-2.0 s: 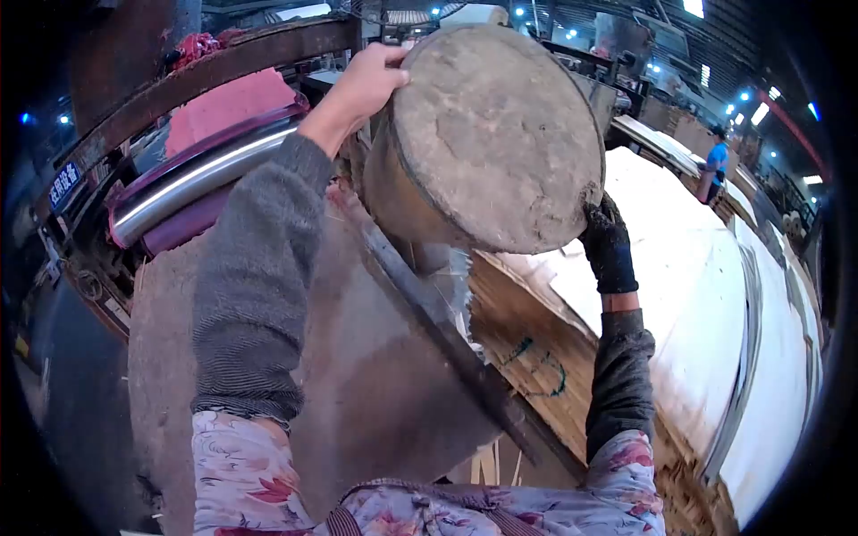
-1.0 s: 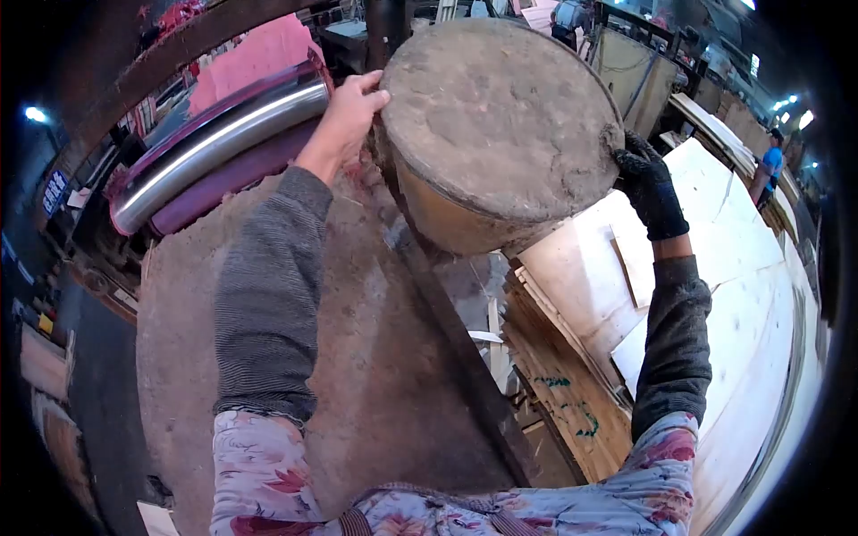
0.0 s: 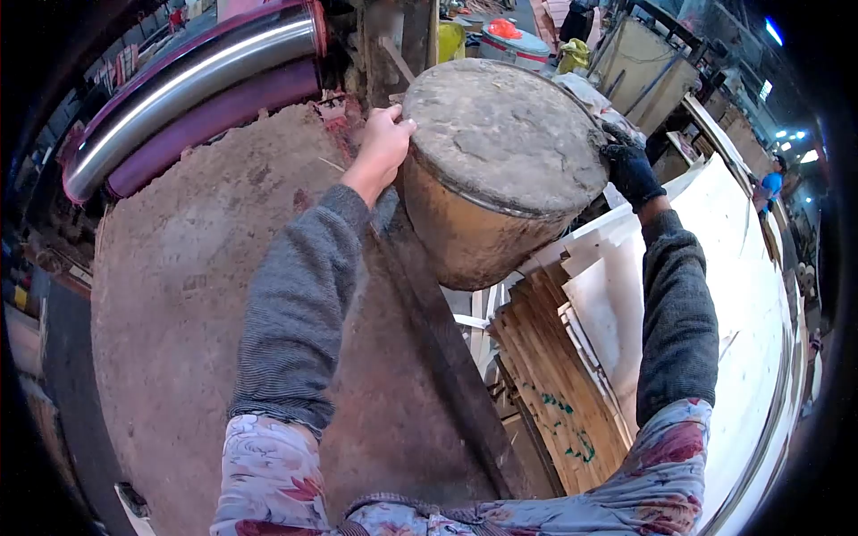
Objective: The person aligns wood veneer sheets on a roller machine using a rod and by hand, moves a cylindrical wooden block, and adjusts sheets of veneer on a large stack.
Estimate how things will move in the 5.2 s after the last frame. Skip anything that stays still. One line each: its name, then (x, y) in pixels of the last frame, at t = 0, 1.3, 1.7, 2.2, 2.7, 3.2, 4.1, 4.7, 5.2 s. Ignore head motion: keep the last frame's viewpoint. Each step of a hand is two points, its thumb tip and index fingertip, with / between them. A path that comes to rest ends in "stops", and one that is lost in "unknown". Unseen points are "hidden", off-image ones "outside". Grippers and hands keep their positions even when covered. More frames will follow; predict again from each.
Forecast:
dusty brown cylindrical drum: (496, 167) (477, 264) stops
long dark rod: (429, 322) (429, 322) (429, 322) (431, 335) (391, 481) (258, 528) (70, 453) (38, 383) (65, 265)
left hand: (411, 124)/(404, 109) (337, 398)/(331, 373) (361, 482)/(358, 459) outside/(396, 524) outside unknown
right hand: (602, 148)/(598, 127) (474, 277)/(455, 253) (444, 401)/(442, 374) (486, 484)/(489, 463) outside (237, 511)/(237, 517) unknown

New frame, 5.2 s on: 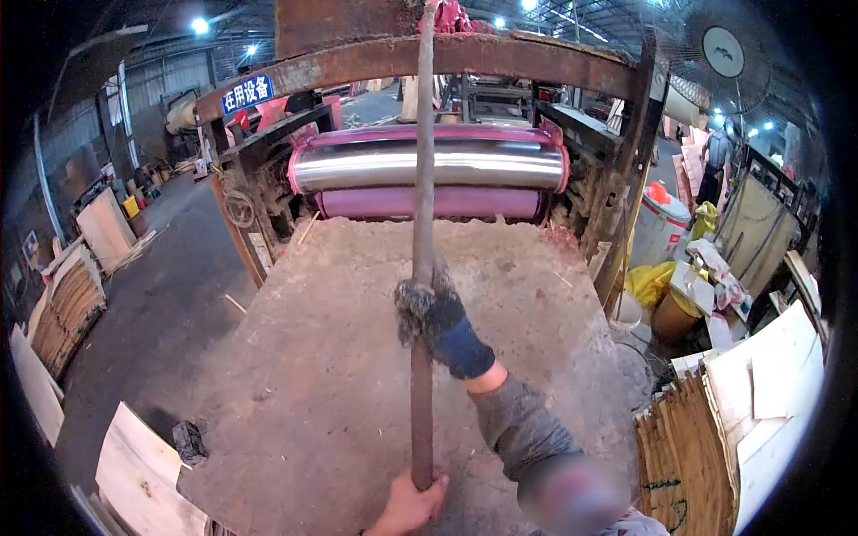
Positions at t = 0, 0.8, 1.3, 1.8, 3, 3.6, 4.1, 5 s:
long dark rod: (424, 234) (420, 112) (447, 119) (458, 186) (557, 181) (540, 190) (530, 234) (569, 127)
left hand: (445, 477)/(439, 474) (385, 287)/(383, 276) (408, 301)/(394, 290) (438, 406)/(432, 403) (536, 426)/(531, 422) (532, 421)/(524, 418) (544, 470)/(527, 468) (614, 234)/(603, 235)
right hand: (407, 285)/(404, 288) (532, 391)/(521, 377) (534, 508)/(527, 503) (536, 513)/(531, 505) (607, 456)/(592, 450) (587, 422)/(566, 419) (528, 242)/(516, 253) (558, 126)/(553, 129)

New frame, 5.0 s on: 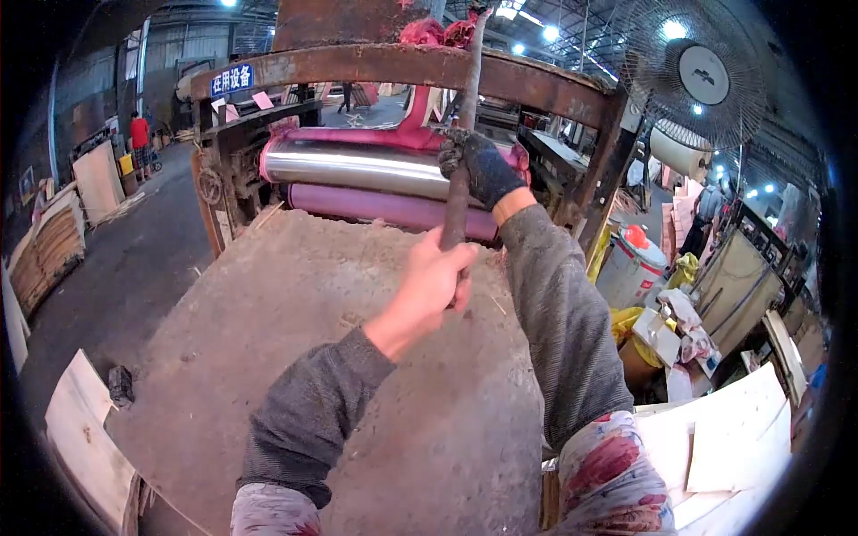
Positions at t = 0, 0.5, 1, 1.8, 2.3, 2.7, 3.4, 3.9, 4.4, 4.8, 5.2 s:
long dark rod: (465, 134) (470, 146) (473, 152) (380, 197) (342, 220) (354, 222) (347, 475) (437, 478) (483, 515) (483, 506) (483, 506)
left hand: (474, 247)/(462, 247) (480, 274)/(472, 266) (491, 288)/(481, 270) (351, 382)/(341, 344) (266, 470)/(265, 430) (300, 518)/(296, 498) outside outside outside unknown
right hand: (453, 133)/(449, 136) (455, 157)/(449, 155) (460, 169)/(455, 167) (341, 231)/(343, 217) (248, 307)/(269, 279) (270, 351)/(284, 323) outside outside unknown

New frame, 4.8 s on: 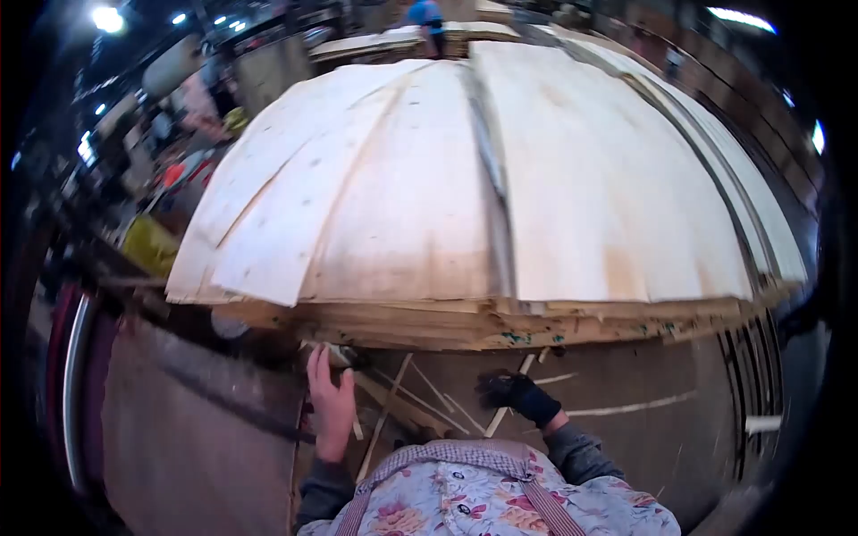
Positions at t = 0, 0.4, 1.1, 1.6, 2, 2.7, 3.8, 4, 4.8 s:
bundle of pale veneer sheets: (603, 181) (603, 181) (665, 209) (675, 208) (675, 197) (640, 180) (663, 343) (670, 374) (670, 320)
left hand: (349, 376)/(328, 352) (510, 277)/(495, 239) (561, 199)/(568, 206) (575, 233)/(572, 236) (584, 185)/(582, 196) (550, 248)/(542, 252) (528, 522)/(525, 506) outside/(515, 523) (552, 517)/(525, 500)
right hand: (495, 388)/(482, 378) (596, 368)/(583, 356) (678, 296)/(668, 283) (675, 296)/(659, 295) (691, 287)/(680, 279) (679, 294)/(677, 289) (648, 491)/(646, 489) (660, 519)/(657, 516) (709, 441)/(701, 431)

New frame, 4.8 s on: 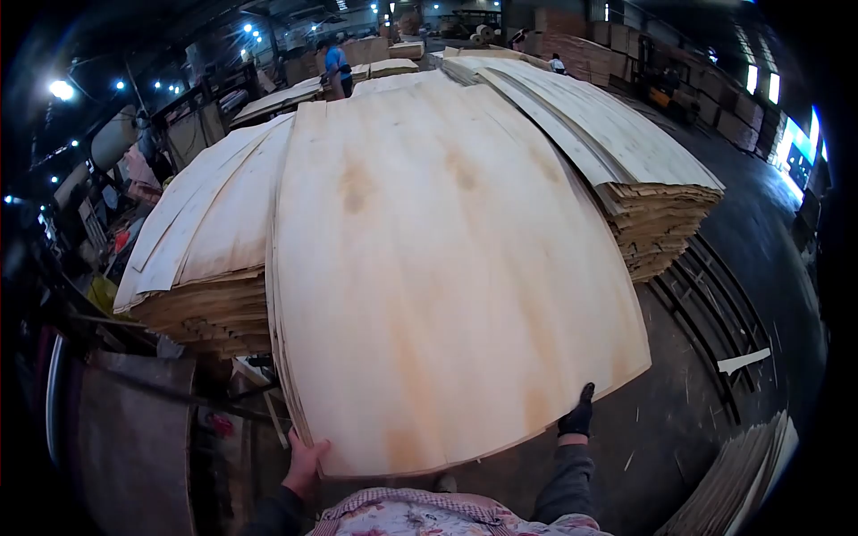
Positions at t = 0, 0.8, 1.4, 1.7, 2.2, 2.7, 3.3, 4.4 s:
bundle of pale veneer sheets: (442, 255) (424, 215) (414, 224) (408, 228) (409, 223) (408, 232) (370, 287) (165, 492)
left hand: (326, 444)/(304, 425) (274, 395)/(284, 397) (278, 379)/(284, 383) (300, 357)/(302, 360) (314, 345)/(314, 350) (324, 356)/(322, 360) (351, 424)/(345, 424) outside

